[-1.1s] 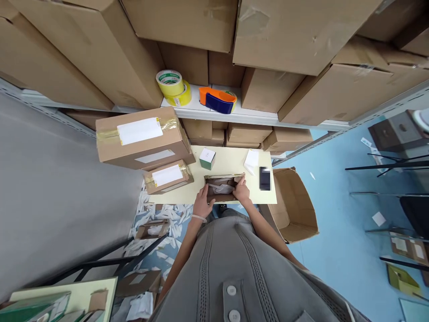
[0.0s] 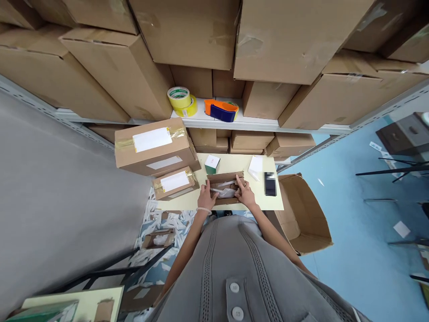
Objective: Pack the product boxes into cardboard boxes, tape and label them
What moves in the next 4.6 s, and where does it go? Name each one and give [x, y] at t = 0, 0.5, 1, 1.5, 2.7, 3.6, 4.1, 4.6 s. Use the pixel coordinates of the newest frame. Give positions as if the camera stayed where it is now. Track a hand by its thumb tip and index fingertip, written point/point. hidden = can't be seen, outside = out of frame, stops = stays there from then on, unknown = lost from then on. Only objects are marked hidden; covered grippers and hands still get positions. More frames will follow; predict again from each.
green and pink product box: [212, 164] [214, 161] [211, 157] [228, 184] [227, 187] stops
left hand: [218, 193]/[209, 180] [218, 159]/[214, 153] [211, 158]/[209, 148] [220, 182]/[216, 178] [218, 188]/[215, 181] [213, 201]/[212, 187] [210, 189]/[209, 183] [210, 189]/[204, 177]
right hand: [237, 195]/[237, 177] [236, 196]/[239, 177] [236, 197]/[240, 176] [235, 195]/[238, 192] [242, 193]/[245, 180] [243, 198]/[244, 186] [242, 189]/[248, 180] [240, 189]/[237, 178]

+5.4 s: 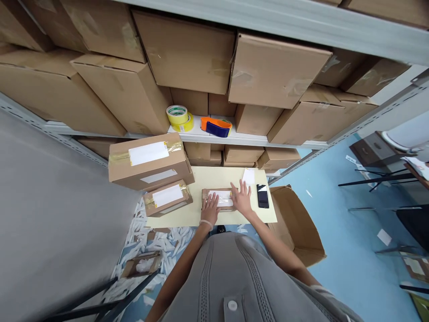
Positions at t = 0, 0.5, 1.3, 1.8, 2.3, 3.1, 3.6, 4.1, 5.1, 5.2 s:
orange and blue tape dispenser: [217, 127] [214, 126] [237, 187] [233, 193] [225, 194] [216, 197] [213, 197] [215, 199] [247, 194] [260, 194]
left hand: [218, 208]/[219, 196] [217, 208]/[218, 196] [219, 208]/[218, 196] [220, 191]/[221, 196] [216, 195]/[212, 198] [195, 198]/[194, 199] unknown
right hand: [232, 194]/[232, 182] [215, 129]/[219, 126] [241, 176]/[240, 186] [237, 182]/[241, 191] [231, 183]/[237, 192] [220, 187]/[224, 197] [219, 187]/[222, 197] [220, 187]/[223, 197] [254, 184]/[257, 192] [265, 184]/[269, 193]

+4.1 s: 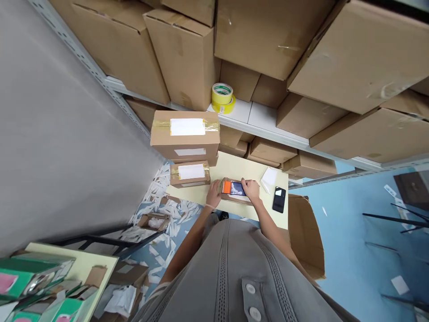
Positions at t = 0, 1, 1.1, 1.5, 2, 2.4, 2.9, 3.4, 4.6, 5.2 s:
orange and blue tape dispenser: [233, 188] [268, 193] [282, 197] [282, 199] [268, 195] [276, 200] [286, 206] [271, 129] [262, 117] [262, 117]
left hand: [225, 194]/[224, 181] [225, 201]/[232, 180] [225, 200]/[232, 180] [225, 200]/[232, 179] [225, 200]/[233, 179] [225, 200]/[232, 179] [225, 200]/[233, 179] [226, 201]/[232, 180] [229, 201]/[231, 180] [231, 185]/[224, 182]
right hand: [242, 179]/[243, 189] [278, 185]/[278, 194] [291, 190]/[291, 199] [289, 192]/[290, 198] [269, 187]/[270, 189] unknown

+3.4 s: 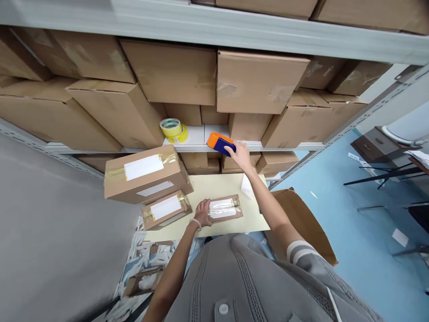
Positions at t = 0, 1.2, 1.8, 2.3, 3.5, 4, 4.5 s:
orange and blue tape dispenser: [222, 144] [214, 136] stops
left hand: [210, 225]/[211, 200] [213, 224]/[209, 200] [210, 206]/[204, 205] unknown
right hand: [227, 146]/[231, 144] [234, 194]/[235, 192] [235, 200]/[235, 199] [243, 200]/[243, 206] [237, 200]/[237, 198] [233, 204]/[235, 199] [248, 189]/[251, 190]

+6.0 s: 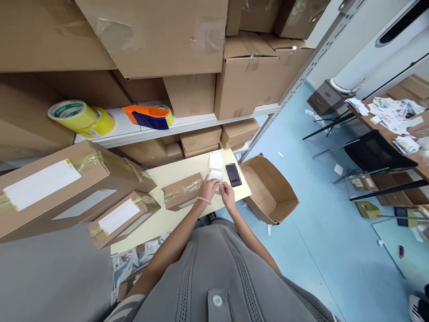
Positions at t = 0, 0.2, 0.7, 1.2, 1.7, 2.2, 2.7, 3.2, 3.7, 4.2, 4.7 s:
white shipping label: [216, 176] [215, 176] [213, 177] [212, 178] [210, 177] [214, 178] [210, 175] [208, 173] [194, 173] [183, 172] [187, 179]
white label backing sheet: [216, 176] [215, 177] [210, 182] [208, 187] [205, 190] [214, 194] [212, 195] [217, 187] [218, 184] [200, 202] [200, 202]
left hand: [219, 181]/[222, 184] [219, 182]/[223, 185] [217, 184]/[219, 188] [214, 183]/[216, 188] [203, 171]/[205, 174] [213, 176]/[214, 179] [205, 178]/[207, 182] [198, 173]/[200, 179] [178, 171]/[181, 176] [172, 172]/[176, 176] [169, 176]/[170, 178]
right hand: [221, 187]/[218, 185] [221, 187]/[218, 185] [218, 190]/[216, 190] [217, 190]/[215, 189] [220, 189]/[219, 188] [231, 183]/[224, 187] [216, 189]/[218, 192] [221, 185]/[225, 190] [232, 186]/[231, 188] [225, 189]/[226, 189] [201, 167]/[200, 173]

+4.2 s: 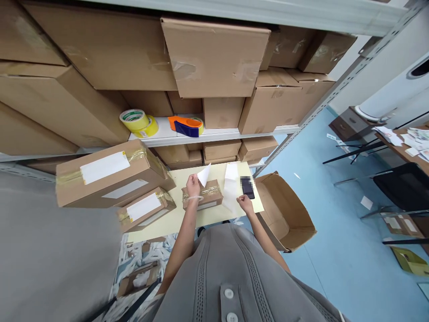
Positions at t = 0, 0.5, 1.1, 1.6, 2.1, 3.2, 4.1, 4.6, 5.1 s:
white shipping label: [204, 175] [207, 182] [200, 190] [200, 190] [201, 189] [201, 192] stops
left hand: [196, 174]/[198, 178] [193, 177]/[193, 178] [185, 188]/[182, 190] [186, 198]/[183, 198] [188, 198]/[186, 201] [190, 203]/[192, 204] [192, 203]/[192, 204] [190, 202]/[189, 203] [190, 203]/[192, 191]
right hand: [238, 199]/[239, 199] [221, 174]/[218, 179] [209, 186]/[209, 187] [211, 184]/[214, 184] [212, 183]/[214, 184] [212, 184]/[213, 185] [212, 185]/[214, 186] [212, 187]/[217, 185] [214, 196]/[220, 192]

